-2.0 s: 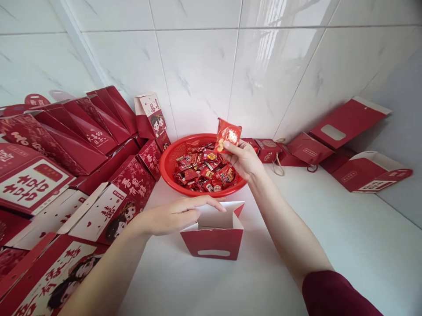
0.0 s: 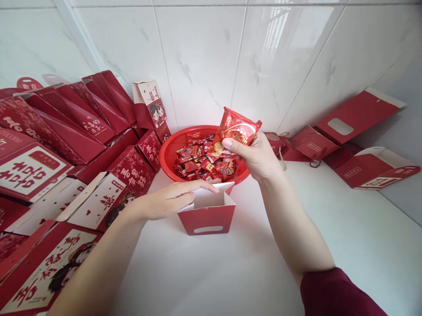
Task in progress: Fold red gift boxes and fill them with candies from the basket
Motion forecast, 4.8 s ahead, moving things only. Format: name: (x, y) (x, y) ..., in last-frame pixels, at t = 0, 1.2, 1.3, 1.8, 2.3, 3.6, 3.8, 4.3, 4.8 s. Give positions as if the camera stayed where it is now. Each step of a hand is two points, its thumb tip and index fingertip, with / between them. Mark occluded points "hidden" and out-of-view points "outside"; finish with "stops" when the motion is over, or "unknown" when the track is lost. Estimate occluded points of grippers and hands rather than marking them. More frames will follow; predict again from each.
red gift box with oval window: (208, 213) (210, 218) (209, 217) (210, 224) (213, 227) (208, 223) (214, 225) (206, 209) (207, 211)
large red and gold snack packet: (237, 131) (215, 202) (203, 207) (208, 219) (210, 222) (209, 216) (212, 220) (204, 206) (206, 206)
left hand: (196, 195)/(217, 193) (191, 195)/(215, 186) (192, 195)/(214, 187) (202, 207)/(224, 207) (204, 214)/(232, 213) (198, 204)/(219, 200) (204, 208)/(227, 204) (196, 199)/(224, 189) (199, 197)/(221, 190)
right hand: (222, 141)/(221, 140) (223, 207)/(208, 205) (221, 206)/(211, 207) (221, 164)/(216, 169) (208, 178)/(212, 186) (210, 171)/(203, 172) (215, 177)/(202, 169) (215, 179)/(198, 168) (210, 162)/(203, 167)

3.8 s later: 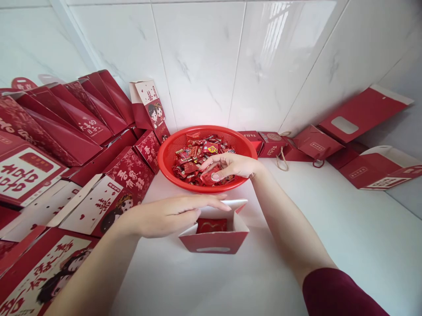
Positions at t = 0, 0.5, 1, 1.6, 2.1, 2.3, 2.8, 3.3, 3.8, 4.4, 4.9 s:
red gift box with oval window: (214, 231) (205, 214) (206, 216) (214, 233) (215, 233) (215, 236) (214, 235) (218, 230) (218, 220) (224, 241) (225, 251)
large red and gold snack packet: (212, 226) (203, 210) (205, 210) (208, 226) (208, 227) (206, 227) (202, 227) (208, 228) (210, 224) (217, 235) (219, 240)
red candy packet with white circle: (212, 176) (211, 172) (214, 175) (211, 168) (223, 166) (225, 203) (220, 226) hidden hidden hidden hidden
left hand: (203, 212)/(228, 208) (194, 203)/(224, 191) (198, 200)/(221, 193) (210, 266)/(232, 209) (212, 269)/(233, 212) (213, 267)/(233, 211) (213, 267)/(233, 215) (217, 260)/(236, 212) (217, 245)/(234, 205) (219, 275)/(241, 224) (213, 290)/(241, 236)
right hand: (215, 179)/(201, 170) (215, 180)/(197, 169) (210, 162)/(202, 168) (212, 167)/(206, 159) (220, 156)/(214, 148) (231, 217)/(212, 193) (225, 231)/(206, 229) (225, 165)/(225, 173) (210, 183)/(203, 181) (213, 180)/(213, 180) (212, 179)/(208, 182)

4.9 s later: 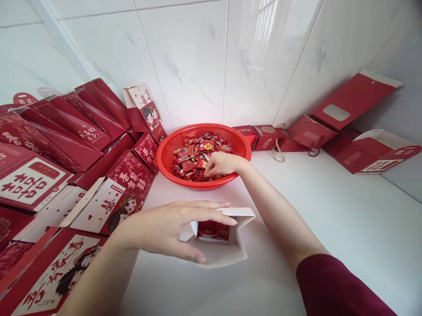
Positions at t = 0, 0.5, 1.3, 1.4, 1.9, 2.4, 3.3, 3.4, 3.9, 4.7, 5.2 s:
red gift box with oval window: (219, 237) (219, 233) (217, 229) (217, 228) (215, 222) (214, 215) (214, 213) (214, 214) (215, 222) (217, 238) (213, 222)
large red and gold snack packet: (213, 228) (213, 226) (212, 222) (212, 222) (210, 219) (209, 219) (209, 218) (209, 218) (209, 222) (210, 229) hidden
dark red wrapped candy: hidden hidden hidden hidden hidden hidden (204, 169) (203, 168) (204, 161) (229, 144) hidden
left hand: (208, 270)/(233, 224) (208, 263)/(233, 220) (207, 261)/(231, 213) (208, 259)/(231, 212) (211, 252)/(229, 205) (211, 236)/(224, 194) stops
right hand: (208, 176)/(205, 178) (210, 165)/(200, 160) (207, 166)/(202, 167) (207, 163)/(201, 164) (208, 164)/(204, 165) (215, 167)/(206, 167) (209, 180)/(192, 169) (209, 179)/(192, 169) (204, 172)/(196, 167) (234, 159)/(216, 144) (229, 194)/(219, 191)

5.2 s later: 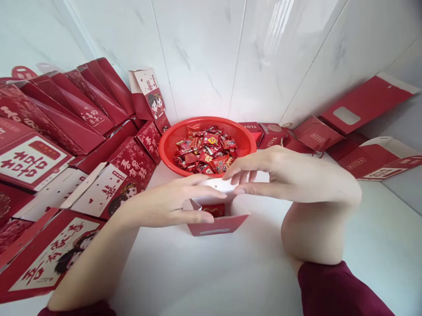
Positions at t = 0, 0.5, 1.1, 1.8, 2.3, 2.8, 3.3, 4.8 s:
red gift box with oval window: (216, 213) (206, 208) (204, 212) (202, 209) (202, 214) (149, 204) hidden (120, 91)
left hand: (214, 225)/(232, 196) (196, 192)/(206, 172) (200, 209)/(212, 194) (191, 197)/(179, 206) (188, 207)/(178, 213) (123, 194)/(84, 209) unknown
right hand: (236, 187)/(225, 184) (219, 202)/(215, 192) (217, 213)/(209, 207) (214, 194)/(227, 202) (214, 199)/(224, 206) (221, 189)/(207, 186) (232, 173)/(220, 171) unknown

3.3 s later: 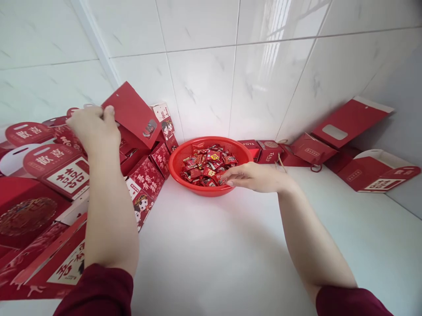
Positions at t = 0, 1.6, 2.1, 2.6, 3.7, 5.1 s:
red gift box with rounded handle: (376, 172) hidden (373, 164) (365, 154) (246, 211) (237, 253)

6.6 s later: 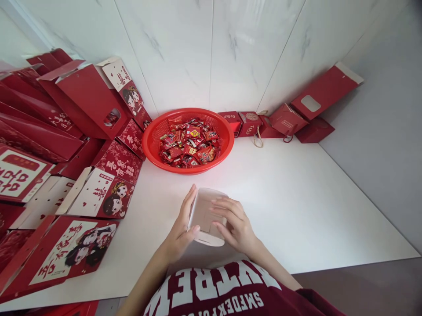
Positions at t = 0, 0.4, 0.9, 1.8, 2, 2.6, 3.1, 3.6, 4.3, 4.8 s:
red gift box with rounded handle: (208, 217) (209, 217) (213, 215) (206, 201) (205, 203) (206, 202) (206, 201) (202, 195) (202, 201) (202, 202)
left hand: (200, 226)/(195, 191) (209, 240)/(193, 194) (213, 241)/(201, 182) (208, 223)/(189, 179) (207, 228)/(192, 179) (208, 222)/(199, 189) (211, 219)/(198, 189) (207, 213)/(195, 185) (201, 222)/(196, 186) (200, 223)/(197, 186)
right hand: (216, 223)/(210, 211) (218, 218)/(218, 191) (226, 184)/(211, 191) (235, 202)/(219, 177) (217, 232)/(219, 177) (208, 222)/(212, 182) (209, 224)/(210, 183) (205, 216)/(205, 178) (202, 141)/(200, 145) (192, 133)/(191, 129)

